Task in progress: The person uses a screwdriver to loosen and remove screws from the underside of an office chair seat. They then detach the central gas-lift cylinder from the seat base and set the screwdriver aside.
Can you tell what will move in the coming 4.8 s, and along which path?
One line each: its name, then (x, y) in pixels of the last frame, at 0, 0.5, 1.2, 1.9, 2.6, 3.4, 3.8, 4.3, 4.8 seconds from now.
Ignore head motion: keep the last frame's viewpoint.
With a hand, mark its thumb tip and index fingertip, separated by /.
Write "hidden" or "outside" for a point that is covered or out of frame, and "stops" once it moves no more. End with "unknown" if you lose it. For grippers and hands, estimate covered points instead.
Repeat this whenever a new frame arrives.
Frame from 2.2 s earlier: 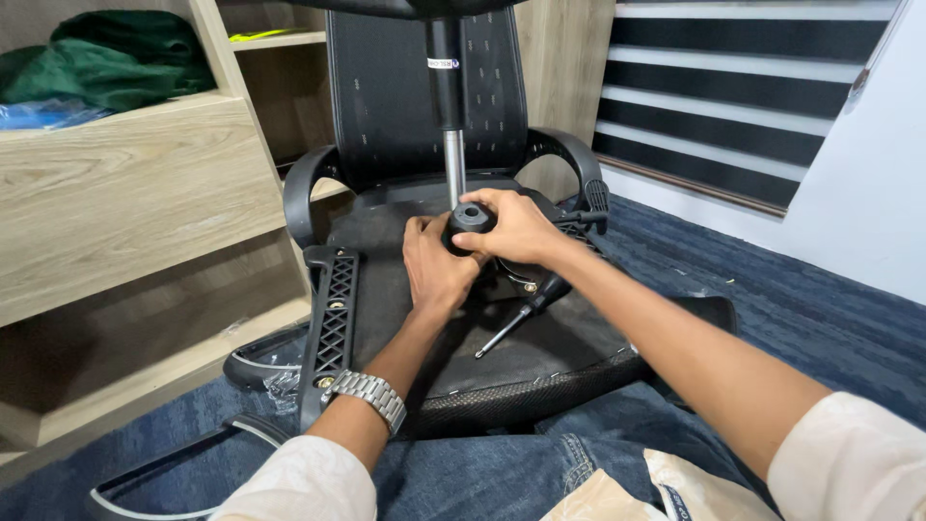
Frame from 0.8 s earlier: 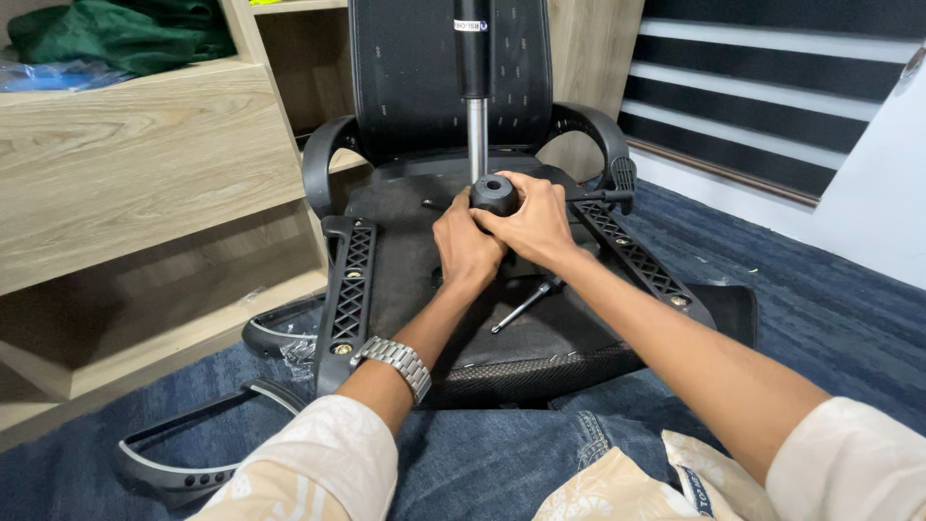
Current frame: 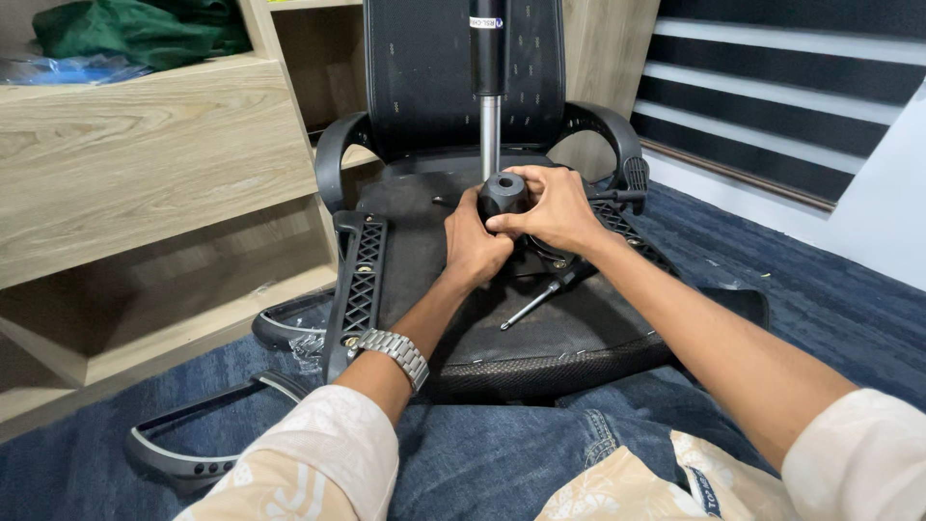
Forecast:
left hand: (512, 225)/(486, 187) (524, 230)/(481, 201) (514, 236)/(487, 211) stops
right hand: (495, 225)/(501, 181) (494, 227)/(488, 175) (476, 214)/(522, 180) (476, 215)/(507, 175) (493, 222)/(494, 180) (495, 225)/(490, 183) (481, 214)/(513, 179) (491, 225)/(488, 181) (480, 214)/(504, 174)

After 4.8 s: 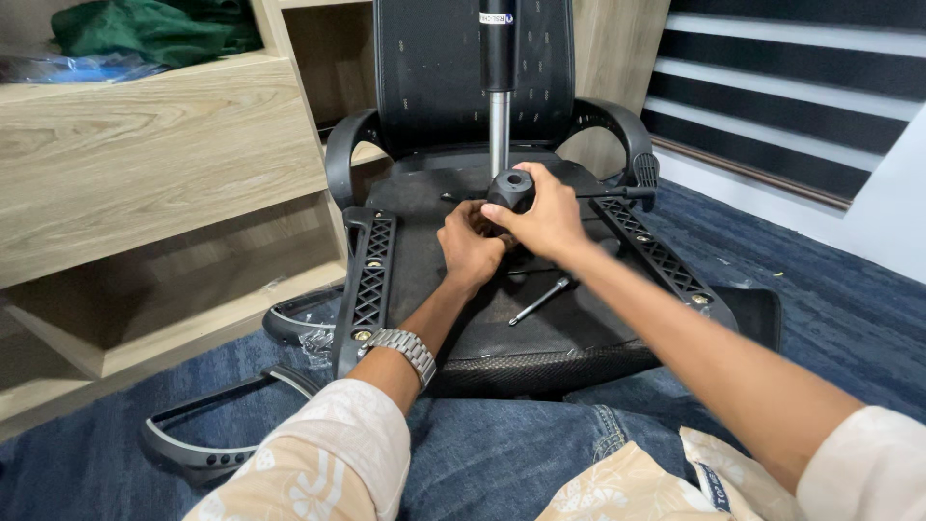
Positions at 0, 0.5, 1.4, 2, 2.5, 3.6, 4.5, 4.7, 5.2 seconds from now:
right hand: (489, 210)/(514, 170) (496, 219)/(505, 176) (489, 209)/(498, 174) (486, 210)/(491, 167) (479, 196)/(498, 181) (482, 184)/(503, 179) (483, 185)/(502, 178) (485, 206)/(494, 181) (486, 202)/(495, 184)

